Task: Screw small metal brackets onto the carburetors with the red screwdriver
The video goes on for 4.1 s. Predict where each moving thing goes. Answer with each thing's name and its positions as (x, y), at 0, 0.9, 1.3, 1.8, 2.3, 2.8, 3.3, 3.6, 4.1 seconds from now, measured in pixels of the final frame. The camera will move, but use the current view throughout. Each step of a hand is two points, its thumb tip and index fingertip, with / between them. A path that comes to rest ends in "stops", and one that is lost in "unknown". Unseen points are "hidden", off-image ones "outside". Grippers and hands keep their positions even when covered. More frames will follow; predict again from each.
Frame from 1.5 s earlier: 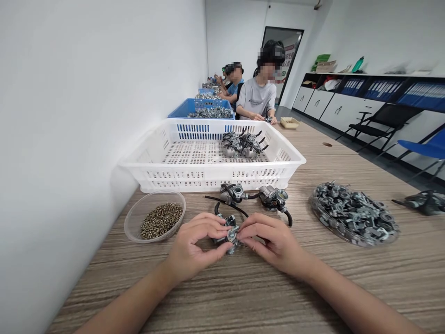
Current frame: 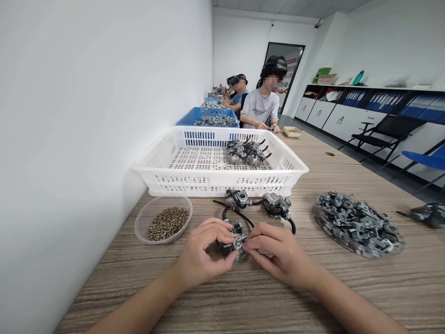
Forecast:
red-handled screwdriver: hidden hidden hidden hidden (260, 249) (258, 249) (265, 247) (265, 249) (269, 246)
left hand: (236, 249)/(235, 245) (234, 262)/(234, 248) (233, 252)/(235, 246) (235, 257)/(235, 249) (235, 259)/(238, 246) (235, 255)/(238, 241) (241, 258)/(237, 249) (239, 256)/(241, 247) (240, 253)/(242, 251)
right hand: (251, 248)/(246, 249) (250, 250)/(246, 252) (251, 249)/(245, 250) (248, 255)/(246, 254) (242, 252)/(247, 252) (244, 251)/(237, 246) (252, 252)/(251, 248) (252, 251)/(249, 248) (254, 248)/(249, 252)

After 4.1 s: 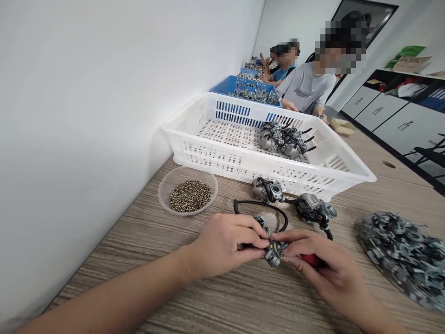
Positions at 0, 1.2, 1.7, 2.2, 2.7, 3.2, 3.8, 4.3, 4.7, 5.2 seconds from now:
red-handled screwdriver: (311, 260) hidden hidden (347, 242) (336, 234) outside (380, 250) (367, 250) (363, 244) (362, 235)
left hand: (268, 253)/(271, 251) (276, 262)/(269, 251) (272, 260)/(267, 251) (268, 260)/(268, 251) (270, 259)/(266, 251) (271, 261)/(266, 252) (273, 261)/(271, 248) (272, 262)/(269, 250) (268, 260)/(269, 243) (273, 261)/(271, 248)

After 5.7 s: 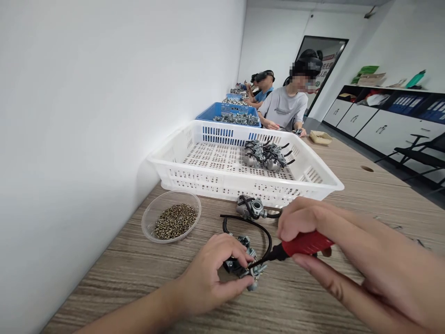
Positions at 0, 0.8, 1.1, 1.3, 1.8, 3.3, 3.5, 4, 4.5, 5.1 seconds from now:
red-handled screwdriver: (292, 248) (291, 243) (295, 245) (294, 232) (296, 242) hidden (298, 250) (300, 266) (300, 261) (294, 246)
right hand: (297, 249)/(292, 250) (279, 252)/(289, 242) (279, 250)/(293, 249) (285, 237)/(301, 233) (277, 243)/(302, 245) unknown

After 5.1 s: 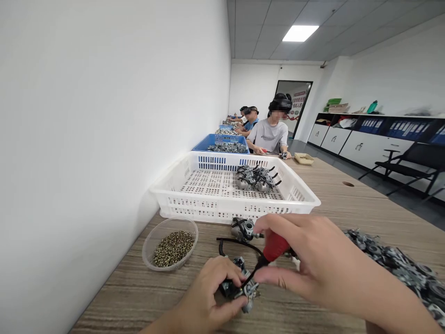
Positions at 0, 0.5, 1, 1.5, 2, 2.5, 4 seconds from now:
left hand: (243, 299)/(240, 288) (244, 298)/(240, 288) (244, 299)/(241, 288) (244, 298)/(241, 288) (244, 298)/(241, 289) (244, 299)/(238, 292) (246, 305)/(254, 289)
right hand: (261, 262)/(260, 244) (256, 267)/(264, 255) (258, 264)/(272, 259) (261, 263)/(271, 258) (262, 262)/(269, 257) (266, 266)/(277, 265) (250, 262)/(261, 248)

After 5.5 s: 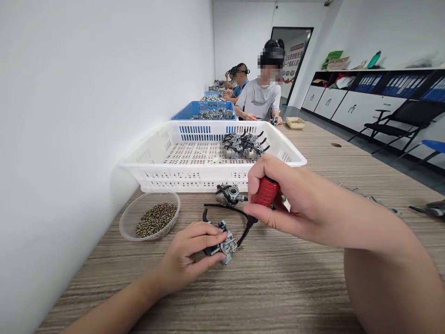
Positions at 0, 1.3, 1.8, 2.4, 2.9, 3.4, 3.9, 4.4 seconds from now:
red-handled screwdriver: (260, 200) (255, 210) (250, 215) (248, 210) (249, 218) (250, 211) (246, 212) (243, 211)
left hand: (222, 254)/(230, 238) (224, 259)/(220, 253) (225, 259)/(224, 250) (222, 257)/(231, 237) (221, 255)/(229, 239) (221, 254)/(229, 238) (221, 253)/(227, 242) (215, 251)/(223, 238)
right hand: (246, 217)/(253, 198) (247, 233)/(246, 212) (236, 227)/(247, 219) (240, 224)/(243, 211) (240, 236)/(242, 224) (238, 230)/(249, 216) (230, 230)/(245, 213) (221, 219)/(232, 213)

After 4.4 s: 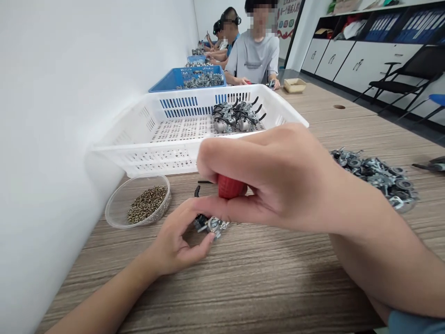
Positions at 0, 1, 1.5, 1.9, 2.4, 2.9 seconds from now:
red-handled screwdriver: (231, 187) (213, 194) (207, 200) (213, 190) (220, 177) (216, 173)
carburetor with black hose: (211, 224) (210, 229) (204, 234) (206, 228) (208, 221) (207, 222)
left hand: (210, 229)/(217, 216) (214, 236)/(220, 225) (217, 239)/(223, 223) unknown
right hand: (202, 199)/(216, 191) (233, 221)/(198, 211) (225, 228)/(177, 212) unknown

